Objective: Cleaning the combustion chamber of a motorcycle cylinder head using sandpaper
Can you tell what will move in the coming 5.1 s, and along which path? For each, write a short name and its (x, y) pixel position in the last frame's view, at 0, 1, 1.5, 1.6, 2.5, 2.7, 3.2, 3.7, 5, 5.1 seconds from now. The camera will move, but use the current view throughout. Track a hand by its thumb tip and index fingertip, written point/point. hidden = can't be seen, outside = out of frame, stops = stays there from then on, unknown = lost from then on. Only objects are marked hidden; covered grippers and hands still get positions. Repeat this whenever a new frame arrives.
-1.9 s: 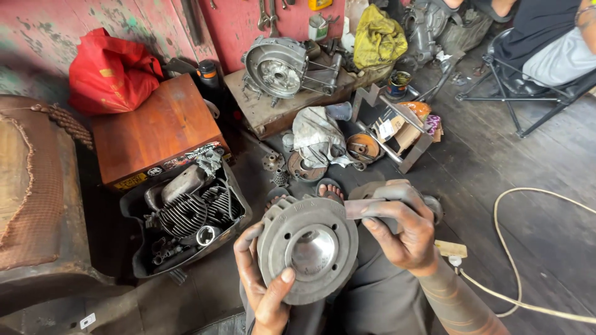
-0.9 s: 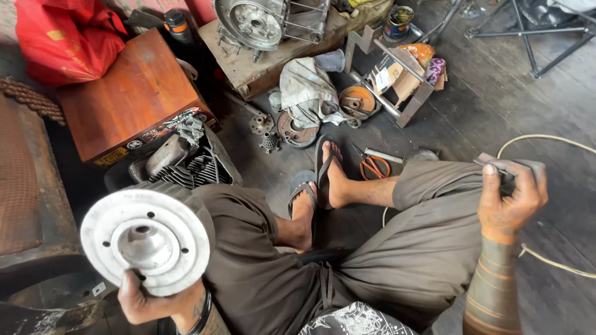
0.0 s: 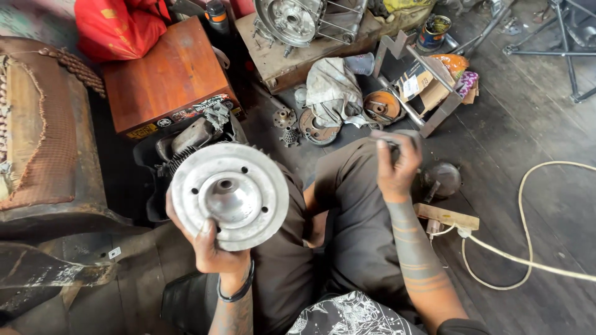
round aluminum cylinder head: (230, 196) (321, 153) (318, 168) stops
folded piece of sandpaper: (386, 137) (376, 133) (328, 162) (328, 161) (332, 163) (334, 163) (332, 162) stops
left hand: (211, 226)/(179, 180) (313, 157)/(299, 132) (315, 161)/(302, 151) (315, 163)/(306, 151) (314, 161)/(308, 148) (314, 161)/(309, 148) (314, 158)/(304, 148) (313, 155)/(300, 148) (319, 156)/(305, 149) (319, 156)/(304, 149)
right hand: (383, 138)/(384, 137) (375, 135)/(377, 134) (326, 167)/(324, 160) (326, 168)/(326, 160) (329, 166)/(335, 163) (329, 166)/(336, 165) (329, 165)/(334, 163) (327, 162)/(332, 160) stops

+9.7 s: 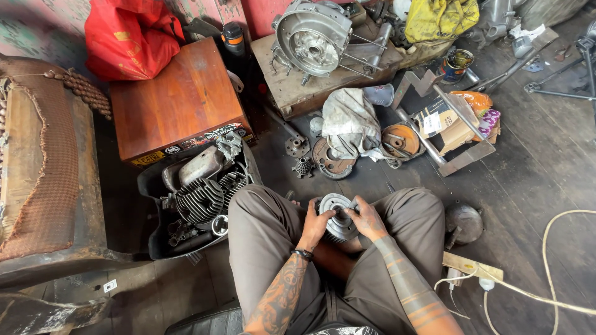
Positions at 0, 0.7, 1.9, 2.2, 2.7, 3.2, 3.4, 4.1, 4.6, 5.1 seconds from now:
round aluminum cylinder head: (338, 217) (338, 216) (338, 216) (338, 216) (338, 216) (336, 215) (336, 214) (356, 245) (354, 309) (368, 269)
folded piece of sandpaper: (348, 207) (349, 208) (348, 207) (348, 207) (351, 205) (351, 206) (355, 208) (376, 239) (384, 269) (409, 245)
left hand: (338, 208)/(321, 196) (339, 209)/(321, 196) (340, 208)/(319, 196) (339, 207)/(319, 196) (338, 205)/(316, 197) (333, 206)/(314, 195) (329, 208)/(314, 195) (341, 246)/(321, 217) outside/(290, 268) (306, 285)/(305, 226)
right hand: (345, 212)/(350, 209) (344, 212)/(350, 209) (345, 211)/(350, 208) (345, 211)/(350, 208) (346, 210)/(351, 207) (346, 210)/(352, 207) (351, 211)/(357, 208) (377, 237)/(386, 233) (393, 269)/(407, 265) (426, 245)/(437, 243)

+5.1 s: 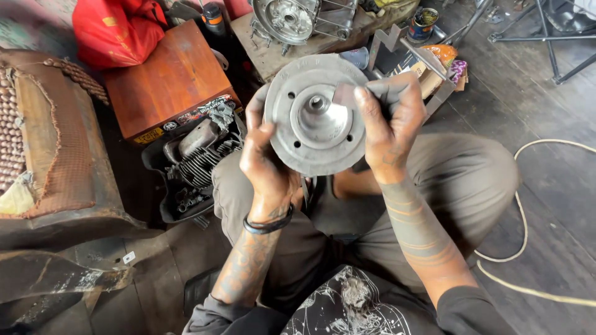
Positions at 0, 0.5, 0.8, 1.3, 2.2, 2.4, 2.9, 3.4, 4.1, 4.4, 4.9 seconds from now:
round aluminum cylinder head: (319, 114) (305, 33) (299, 33) (306, 34) (308, 39) (309, 37) (311, 37) (313, 25) (317, 25) (321, 41) (322, 47)
folded piece of sandpaper: (349, 96) outside outside (316, 0) (318, 11) (319, 14) (321, 11) (327, 15) (329, 31) (332, 33) (337, 30)
left hand: (271, 125)/(268, 91) (261, 48)/(275, 32) (254, 42)/(278, 34) (268, 38)/(287, 31) (270, 44)/(286, 35) (272, 43)/(288, 34) (275, 43)/(291, 36) (288, 37)/(291, 19) (298, 31)/(297, 21) (303, 38)/(289, 34) (306, 45)/(288, 38)
right hand: (360, 89)/(370, 92) outside outside outside (319, 5)/(324, 6) (320, 9)/(325, 7) (320, 7)/(325, 7) (330, 11)/(332, 11) (337, 24)/(339, 27) (336, 29)/(341, 27) (341, 29)/(345, 30)

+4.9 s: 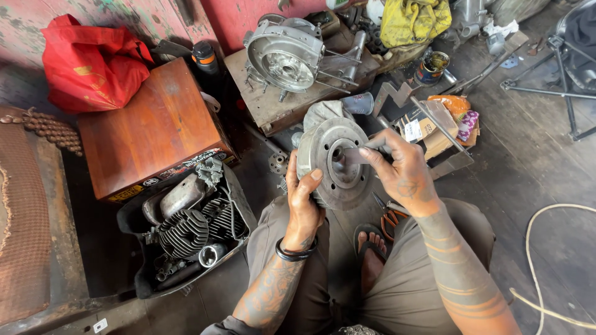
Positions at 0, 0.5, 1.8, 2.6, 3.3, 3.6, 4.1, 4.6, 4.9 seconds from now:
folded piece of sandpaper: (357, 155) (355, 157) (347, 163) (347, 164) (349, 162) (346, 162) (353, 159) (356, 155) (357, 155)
right hand: (362, 155)/(366, 155) (360, 155)/(365, 154) (355, 158)/(360, 159) (349, 162)/(354, 163) (353, 159)/(358, 161) (349, 160)/(355, 162) (357, 157)/(362, 157) stops

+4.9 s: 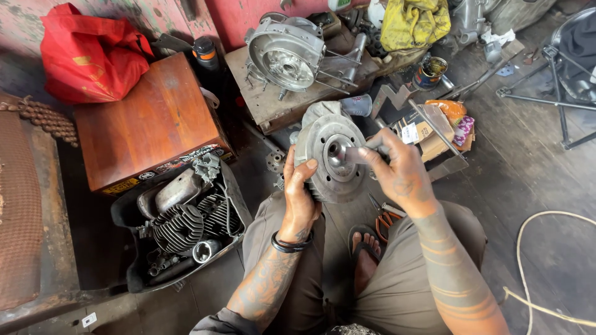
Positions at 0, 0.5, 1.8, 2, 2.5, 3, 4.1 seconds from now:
folded piece of sandpaper: (358, 154) (354, 158) (348, 162) (358, 155) (354, 157) (349, 161) (349, 159)
right hand: (358, 154)/(364, 156) (356, 155)/(361, 161) (350, 161)/(355, 166) (359, 155)/(365, 156) (358, 154)/(363, 160) (350, 163)/(358, 166) (352, 159)/(361, 163)

